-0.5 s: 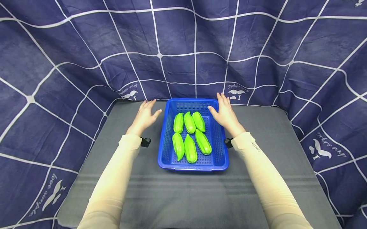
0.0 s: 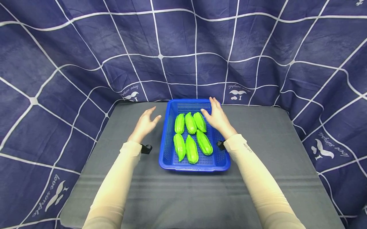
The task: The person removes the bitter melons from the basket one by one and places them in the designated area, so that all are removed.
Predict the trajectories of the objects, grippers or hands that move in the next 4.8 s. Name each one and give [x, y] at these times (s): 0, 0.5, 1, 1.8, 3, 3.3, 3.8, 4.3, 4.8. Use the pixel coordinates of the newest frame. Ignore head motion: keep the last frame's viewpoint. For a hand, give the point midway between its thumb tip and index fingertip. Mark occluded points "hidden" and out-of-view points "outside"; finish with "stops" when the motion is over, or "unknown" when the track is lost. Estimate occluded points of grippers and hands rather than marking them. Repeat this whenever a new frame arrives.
green bitter melon: [200, 122] [200, 122] [200, 122] [200, 121] [203, 117] [206, 112] [218, 105] [231, 106] [238, 117]
left hand: [154, 111] [158, 116] [163, 121] stops
right hand: [205, 103] [201, 109] [201, 116] [200, 121] [204, 119] [208, 114] [221, 107] [234, 109] [242, 119]

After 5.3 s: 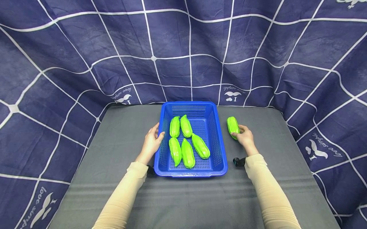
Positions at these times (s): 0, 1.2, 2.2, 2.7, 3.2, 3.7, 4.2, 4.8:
green bitter melon: [201, 146] [201, 146] [201, 146] [201, 146] [201, 146] [201, 146] [200, 145] [201, 133]
right hand: [236, 130] [237, 125] [202, 122] [195, 133] [197, 141] [198, 144] [198, 143] [199, 130]

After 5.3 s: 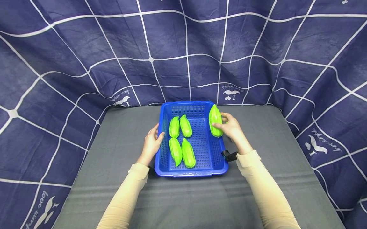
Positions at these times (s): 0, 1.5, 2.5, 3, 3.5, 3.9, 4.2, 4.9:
green bitter melon: [216, 122] [245, 128] [241, 130] stops
right hand: [217, 119] [248, 127] [245, 129] [241, 118] [219, 110] [196, 114] [189, 118] [186, 127]

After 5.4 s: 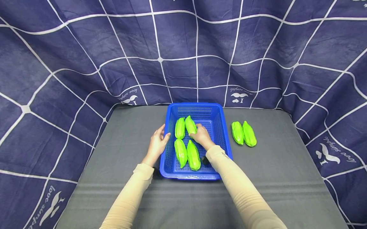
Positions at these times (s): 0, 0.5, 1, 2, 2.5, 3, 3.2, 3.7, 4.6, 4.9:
green bitter melon: [191, 127] [193, 125] [196, 114] [250, 113] [260, 123] [262, 131] [261, 132] [259, 133] stops
right hand: [191, 130] [193, 127] [198, 118] [255, 118] [266, 128] [268, 136] [267, 138] [265, 138] [264, 138] [262, 132]

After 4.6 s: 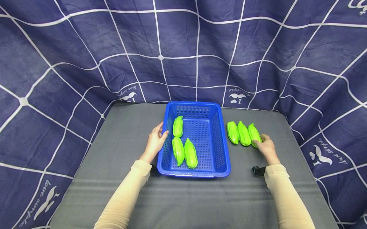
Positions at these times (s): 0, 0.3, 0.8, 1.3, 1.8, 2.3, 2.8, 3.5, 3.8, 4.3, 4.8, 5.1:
green bitter melon: [191, 154] [191, 154] [191, 154] [191, 154] [191, 154] [191, 154] [191, 154] [190, 154] [191, 154] [193, 146] [197, 132] [203, 127]
right hand: [261, 138] [259, 132] [242, 122] [222, 117] [197, 121] [188, 131] [186, 141] [186, 150] [187, 150] [190, 141] [196, 128] [204, 122]

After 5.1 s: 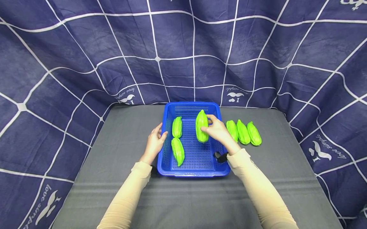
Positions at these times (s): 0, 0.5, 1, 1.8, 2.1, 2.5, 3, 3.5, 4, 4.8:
green bitter melon: [202, 127] [214, 123] [232, 124] [237, 148] [237, 153] [236, 157] stops
right hand: [202, 122] [216, 118] [235, 119] [239, 144] [238, 149] [237, 154] [236, 154] [238, 151] [236, 137] [208, 123]

